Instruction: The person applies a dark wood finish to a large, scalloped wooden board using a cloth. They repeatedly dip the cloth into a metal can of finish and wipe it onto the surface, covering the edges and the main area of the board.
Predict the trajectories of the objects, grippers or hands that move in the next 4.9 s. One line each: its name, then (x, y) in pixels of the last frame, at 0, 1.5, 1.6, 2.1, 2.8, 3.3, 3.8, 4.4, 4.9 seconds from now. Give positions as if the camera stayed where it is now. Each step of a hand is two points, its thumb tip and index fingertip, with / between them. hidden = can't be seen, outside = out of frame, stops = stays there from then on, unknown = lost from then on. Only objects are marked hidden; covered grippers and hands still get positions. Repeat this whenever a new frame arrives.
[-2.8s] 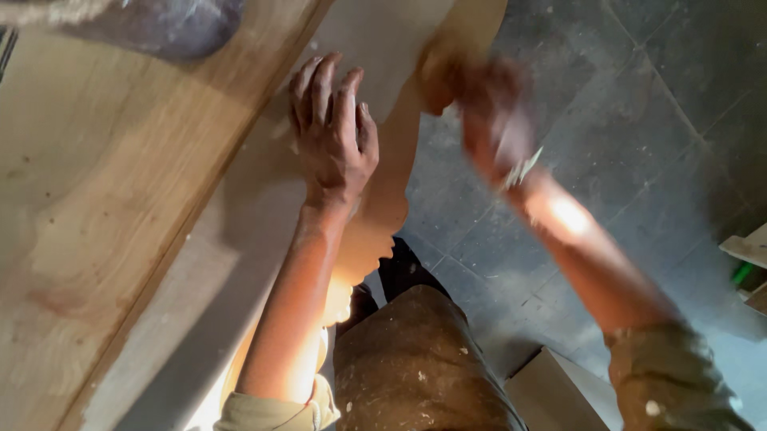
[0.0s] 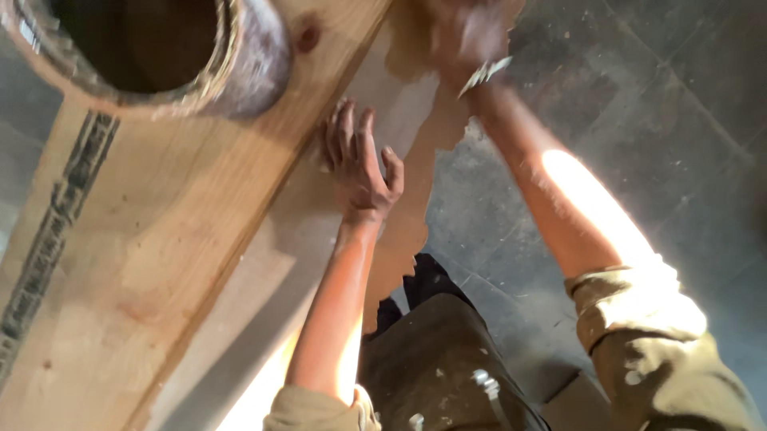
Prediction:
finish-soaked tan cloth: (413, 30) outside outside (260, 247) (204, 345) (241, 281) outside outside outside
left hand: (386, 148)/(367, 110) (238, 266)/(201, 245) (235, 268)/(199, 247) (188, 342)/(159, 329) (153, 393)/(135, 374) (160, 404)/(137, 387) outside outside outside
right hand: (422, 66)/(412, 15) outside outside (266, 243)/(260, 202) (242, 349)/(218, 343) (266, 297)/(240, 282) outside outside outside

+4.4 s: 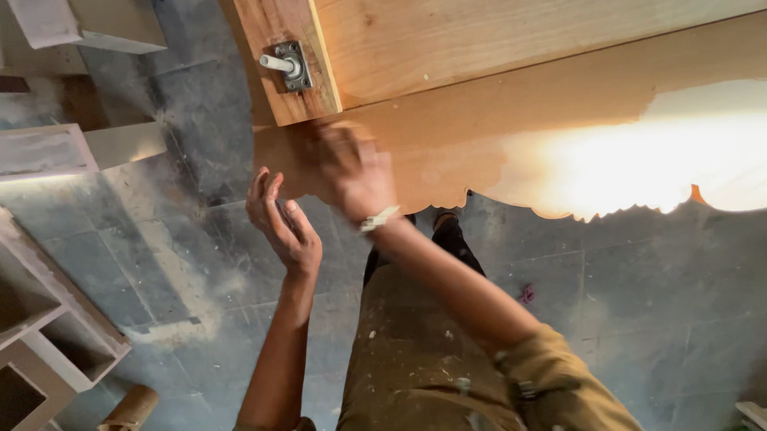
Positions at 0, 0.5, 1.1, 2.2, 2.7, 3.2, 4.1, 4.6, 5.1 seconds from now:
finish-soaked tan cloth: (336, 141) (525, 89) (402, 173) (485, 192) (660, 211) (754, 178) outside hidden hidden
left hand: (291, 199)/(279, 177) (274, 214)/(262, 191) (285, 199)/(271, 179) (447, 187)/(446, 160) (514, 208)/(525, 181) (537, 214)/(549, 190) (667, 147)/(679, 124) outside outside
right hand: (336, 176)/(320, 144) (508, 132)/(496, 90) (418, 199)/(403, 179) (483, 221)/(478, 196) (658, 235)/(643, 201) (708, 162)/(724, 143) outside unknown

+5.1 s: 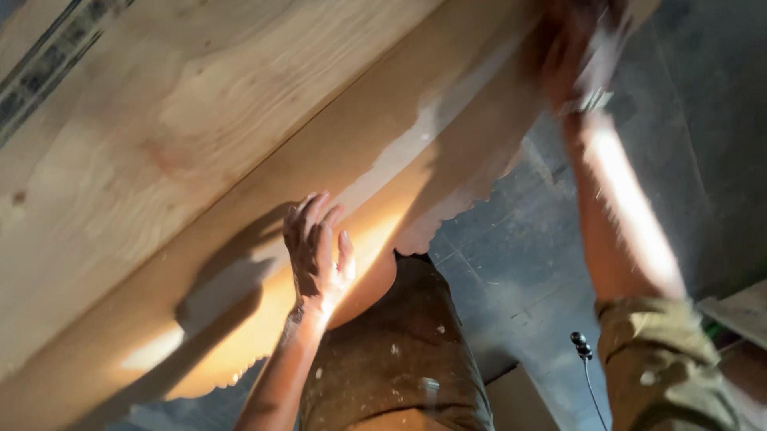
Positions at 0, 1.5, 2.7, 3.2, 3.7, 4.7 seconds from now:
finish-soaked tan cloth: hidden (296, 188) outside (535, 39) (356, 274) (224, 370)
left hand: (339, 233)/(333, 209) (180, 399)/(162, 390) (245, 257)/(224, 233) (230, 255)/(205, 229) (238, 280)/(217, 257) outside/(171, 419)

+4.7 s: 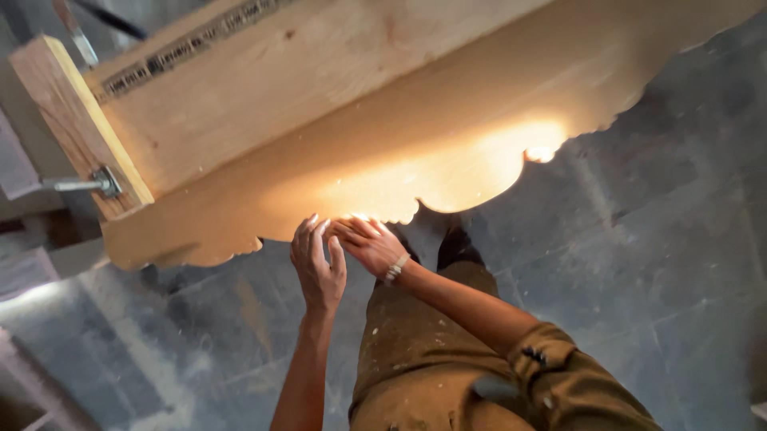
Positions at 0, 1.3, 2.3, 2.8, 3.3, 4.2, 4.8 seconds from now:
finish-soaked tan cloth: (348, 229) outside outside outside outside hidden hidden
left hand: (334, 238)/(326, 222) outside outside (758, 120)/(690, 149) outside/(761, 343) outside outside
right hand: (355, 253)/(337, 234) outside outside outside/(765, 101) outside outside outside

